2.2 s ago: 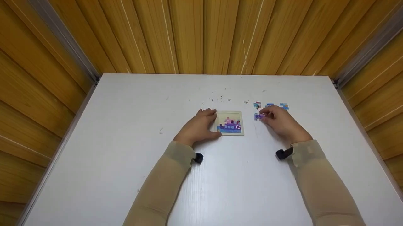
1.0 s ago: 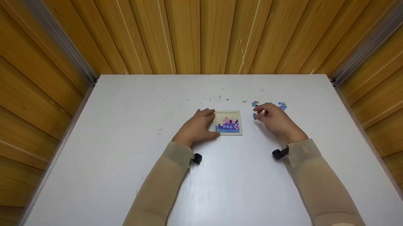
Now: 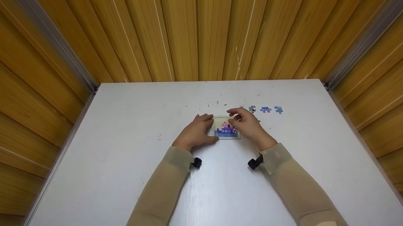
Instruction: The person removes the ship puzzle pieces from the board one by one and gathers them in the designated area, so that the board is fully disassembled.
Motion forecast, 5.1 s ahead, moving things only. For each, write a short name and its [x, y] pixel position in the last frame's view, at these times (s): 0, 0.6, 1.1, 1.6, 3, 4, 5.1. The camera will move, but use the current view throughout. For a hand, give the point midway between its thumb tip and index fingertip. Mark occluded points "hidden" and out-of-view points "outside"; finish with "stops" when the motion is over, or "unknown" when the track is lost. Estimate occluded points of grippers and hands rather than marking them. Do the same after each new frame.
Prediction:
pink and purple puzzle piece: [225, 126] [225, 126] [225, 126] [225, 126] [226, 126] [229, 124] [256, 114]
right hand: [231, 117] [227, 127] [227, 128] [227, 128] [227, 128] [230, 126] [259, 115]

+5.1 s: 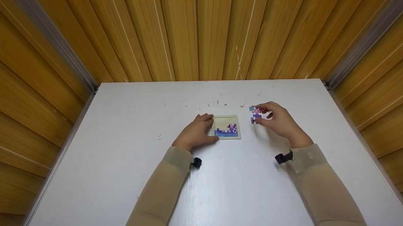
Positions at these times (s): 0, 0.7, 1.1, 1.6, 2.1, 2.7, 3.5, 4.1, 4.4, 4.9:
pink and purple puzzle piece: [256, 114] [267, 115] [267, 119] stops
right hand: [259, 115] [269, 116] [270, 121] [272, 123] [270, 121] [247, 122] [234, 130] stops

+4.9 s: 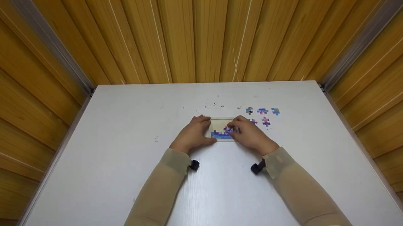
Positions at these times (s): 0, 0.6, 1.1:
purple puzzle piece with red and white details: [229, 129] [234, 126] [244, 120]
right hand: [231, 131] [237, 129] [249, 123]

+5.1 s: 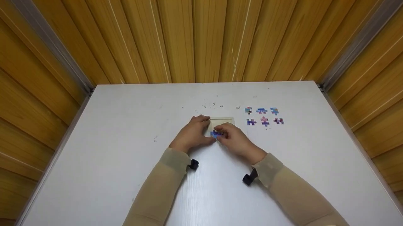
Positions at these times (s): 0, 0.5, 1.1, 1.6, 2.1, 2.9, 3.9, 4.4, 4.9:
blue corner puzzle piece: [215, 134] [215, 134] [215, 134] [215, 134] [215, 134] [215, 134] [225, 125] [242, 125] [251, 124]
right hand: [219, 135] [219, 135] [218, 135] [219, 135] [218, 136] [219, 135] [230, 126] [248, 126] [259, 127]

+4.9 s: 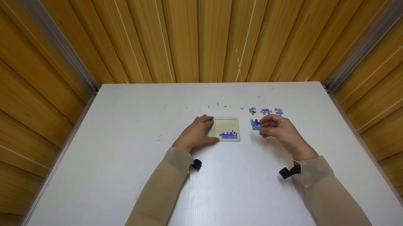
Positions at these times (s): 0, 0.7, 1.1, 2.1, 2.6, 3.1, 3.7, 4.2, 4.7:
blue corner puzzle piece: [255, 125] [258, 134] stops
right hand: [263, 128] [264, 136] [264, 138] [264, 139] [264, 139] [263, 139] [252, 131] [233, 125] [230, 126]

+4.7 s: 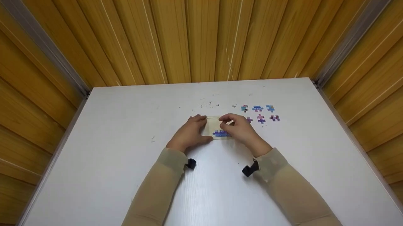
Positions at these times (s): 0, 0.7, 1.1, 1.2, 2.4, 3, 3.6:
right hand: [223, 124] [222, 132] [221, 135] [221, 136] [221, 135] [221, 135] [221, 131]

